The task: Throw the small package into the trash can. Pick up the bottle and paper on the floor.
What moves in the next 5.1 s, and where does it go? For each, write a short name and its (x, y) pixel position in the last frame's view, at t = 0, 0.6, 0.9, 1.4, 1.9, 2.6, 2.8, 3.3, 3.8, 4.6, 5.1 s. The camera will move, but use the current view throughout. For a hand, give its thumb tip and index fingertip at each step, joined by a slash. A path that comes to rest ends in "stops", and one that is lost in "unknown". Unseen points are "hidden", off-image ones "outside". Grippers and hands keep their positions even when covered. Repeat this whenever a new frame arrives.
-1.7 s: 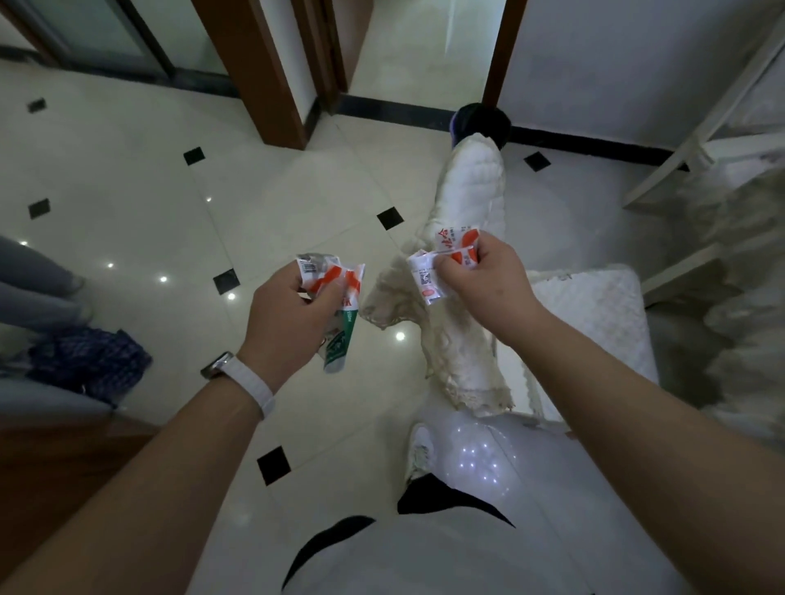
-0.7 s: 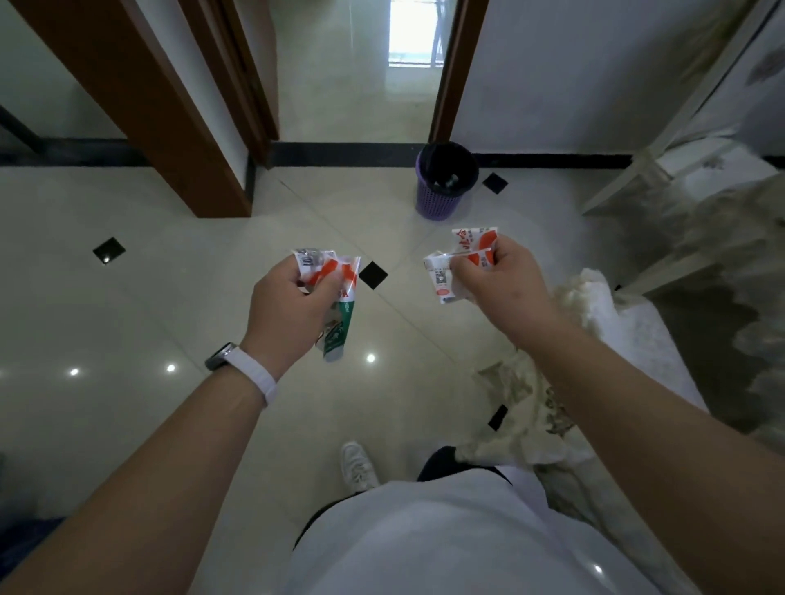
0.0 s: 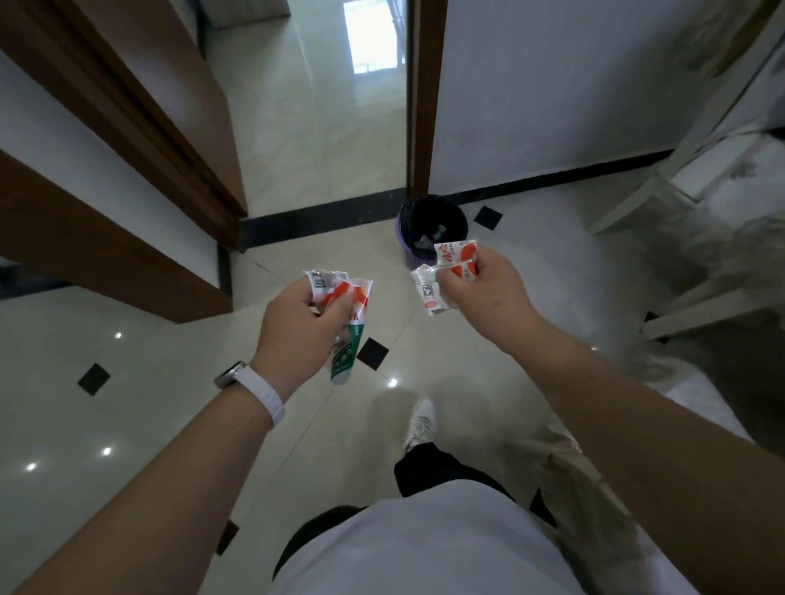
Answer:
bunch of red-white and green wrappers: (343, 312) (387, 140) (381, 99) (406, 116) (419, 204) (431, 226) (431, 226) (431, 226) hidden hidden hidden
red and white wrapper: (443, 271) (474, 130) (453, 88) (460, 118) (448, 202) hidden hidden hidden hidden hidden hidden
left hand: (351, 290)/(350, 286) (394, 126)/(397, 122) (386, 80)/(384, 89) (411, 104)/(410, 104) (421, 195)/(421, 195) (431, 204)/(428, 198) (438, 191)/(438, 186) (451, 130)/(460, 117) (510, 99)/(530, 99) (630, 480)/(687, 482) outside
right hand: (443, 273)/(445, 278) (474, 132)/(476, 134) (452, 85)/(454, 91) (461, 115)/(461, 118) (449, 200)/(450, 202) (451, 215)/(457, 213) (458, 193)/(465, 195) (489, 128)/(506, 133) (547, 123)/(580, 135) outside outside

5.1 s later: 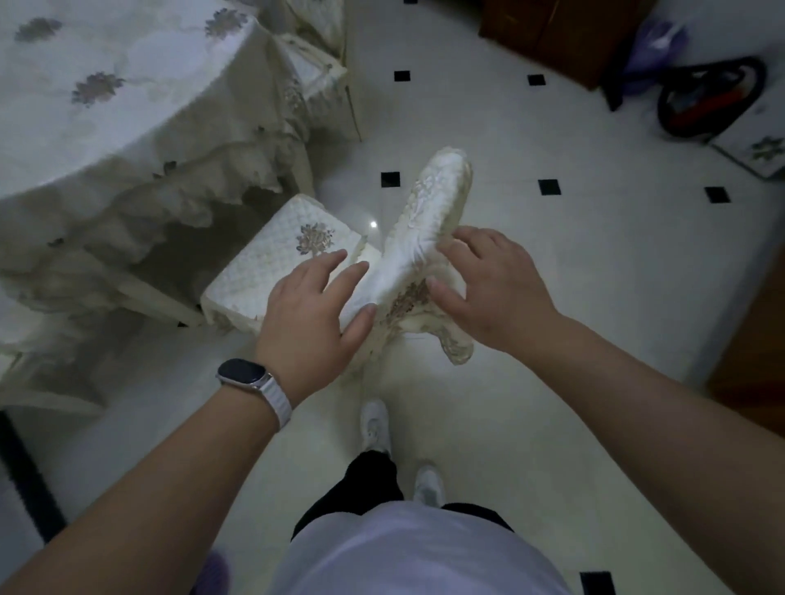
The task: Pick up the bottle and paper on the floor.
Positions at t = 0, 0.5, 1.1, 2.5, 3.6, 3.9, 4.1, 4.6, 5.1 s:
left hand: (366, 305)/(357, 267) (431, 169)/(431, 141) (559, 111)/(555, 93) outside outside outside outside outside outside
right hand: (435, 278)/(445, 252) (494, 170)/(512, 157) (610, 109)/(615, 104) outside outside outside outside outside outside

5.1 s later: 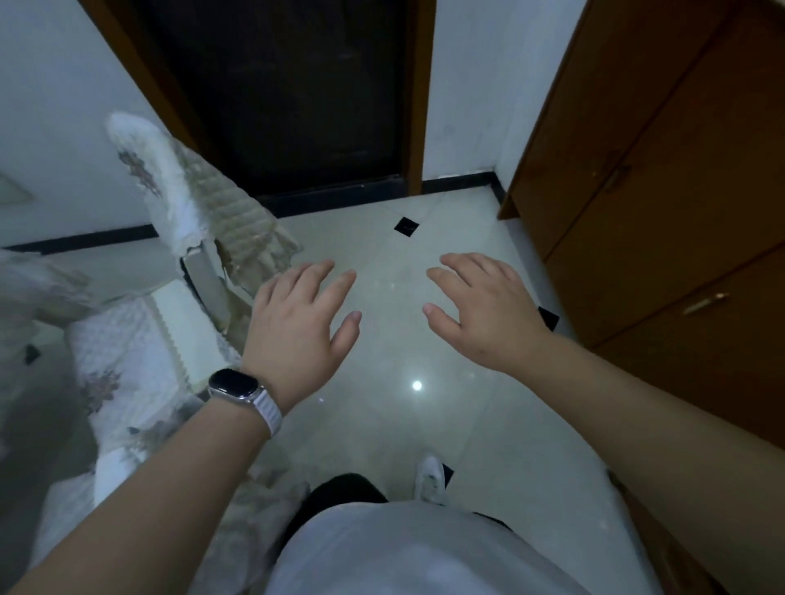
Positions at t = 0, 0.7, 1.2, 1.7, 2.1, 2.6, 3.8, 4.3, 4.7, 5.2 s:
left hand: (349, 312)/(340, 277) (287, 123)/(278, 102) (247, 66)/(238, 56) (225, 7)/outside (171, 15)/(150, 9) (68, 36)/(47, 43) outside outside outside outside
right hand: (432, 307)/(438, 281) (331, 112)/(340, 108) (288, 46)/(294, 45) outside outside outside outside outside outside outside

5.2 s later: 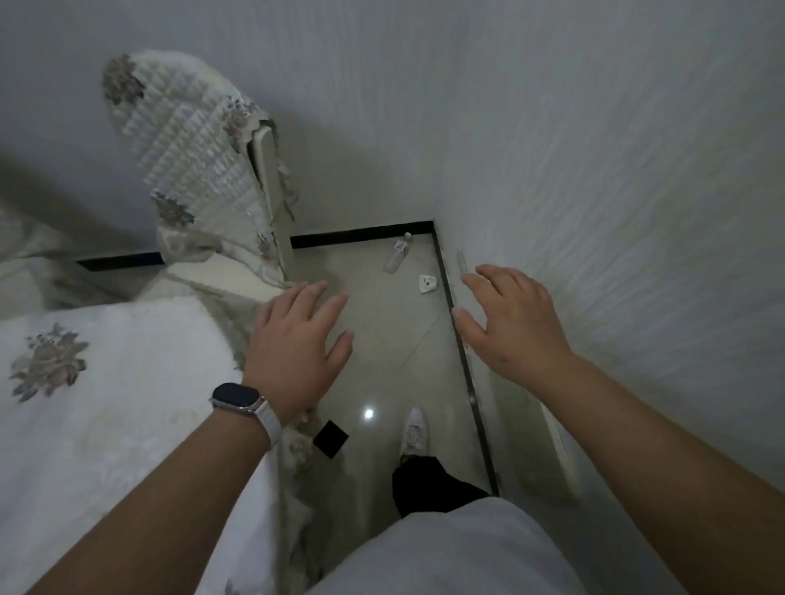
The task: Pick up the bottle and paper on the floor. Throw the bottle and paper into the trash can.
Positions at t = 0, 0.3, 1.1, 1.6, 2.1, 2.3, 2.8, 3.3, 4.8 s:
clear plastic bottle with red-white label: (397, 253) (397, 253) (397, 253) (397, 253) (397, 253) (397, 253) (401, 250) (392, 252) (310, 49)
flattened white paper cup: (427, 283) (427, 283) (427, 283) (427, 283) (427, 283) (427, 283) (427, 282) (421, 283) (369, 61)
left hand: (345, 335)/(335, 304) (341, 226)/(329, 208) (342, 109)/(346, 98) (374, 163)/(373, 160) (394, 233)/(391, 227) (395, 251)/(392, 246) (404, 262)/(392, 249) (394, 262)/(386, 253) (328, 67)/(299, 50)
right hand: (462, 309)/(470, 284) (428, 210)/(435, 193) (387, 107)/(399, 97) (417, 148)/(429, 150) (423, 233)/(432, 230) (421, 250)/(430, 252) (420, 282)/(438, 276) (422, 280)/(427, 278) (374, 70)/(372, 55)

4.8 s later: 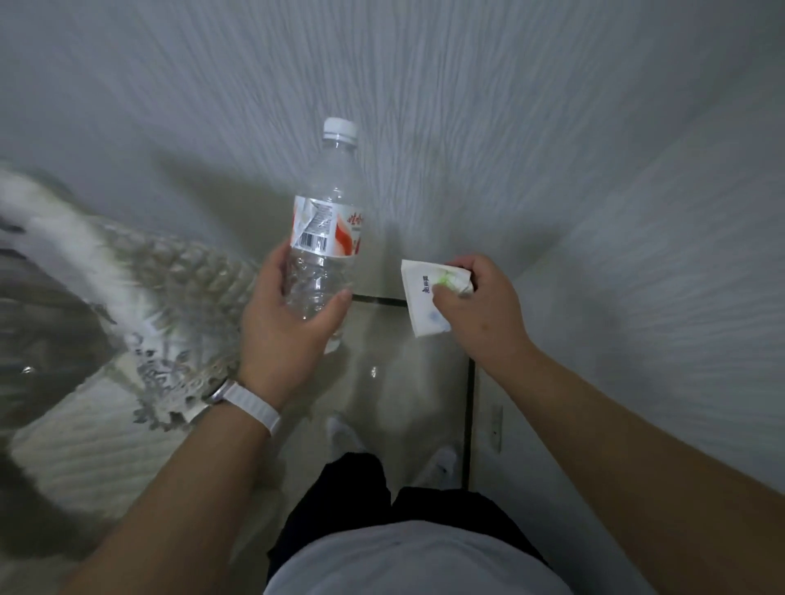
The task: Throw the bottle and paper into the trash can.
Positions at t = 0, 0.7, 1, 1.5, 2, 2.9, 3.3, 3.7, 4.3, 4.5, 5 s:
clear plastic bottle with red-white label: (324, 243) (37, 130) outside outside outside hidden hidden hidden hidden hidden hidden
flattened white paper cup: (432, 294) (189, 182) (104, 178) outside outside hidden hidden hidden hidden hidden hidden
left hand: (348, 292)/(302, 242) (108, 199)/(12, 140) (44, 245)/outside outside outside unknown
right hand: (439, 292)/(442, 273) (220, 180)/(199, 145) (128, 174)/(99, 142) outside outside unknown

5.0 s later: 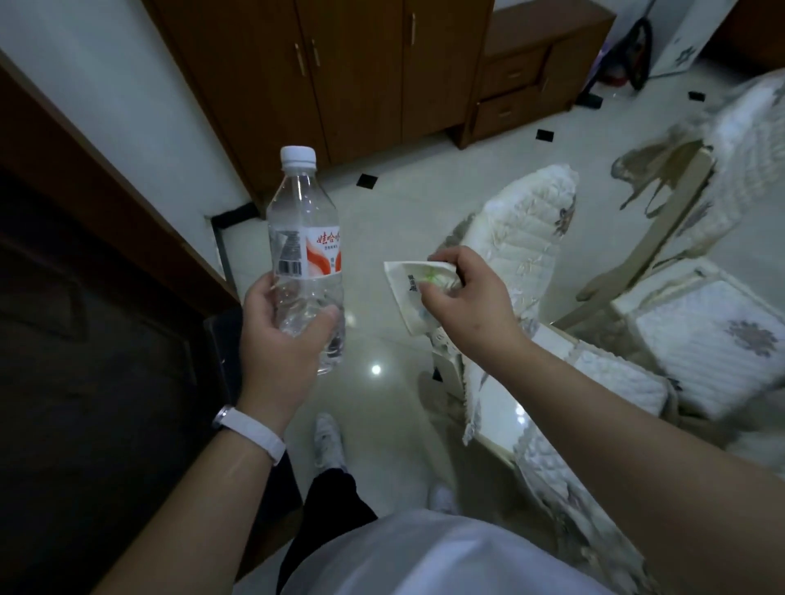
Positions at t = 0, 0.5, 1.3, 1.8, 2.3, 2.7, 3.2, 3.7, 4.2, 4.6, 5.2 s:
clear plastic bottle with red-white label: (307, 261) (239, 108) outside outside outside outside outside outside outside outside outside
flattened white paper cup: (418, 292) (332, 167) (425, 36) (463, 6) outside outside outside outside outside outside outside
left hand: (332, 309)/(291, 269) (252, 149)/(226, 113) (367, 19)/outside outside outside outside outside outside outside outside outside
right hand: (423, 280)/(428, 263) (339, 160)/(340, 143) (433, 34)/(436, 18) (469, 7)/outside outside outside outside outside outside outside outside

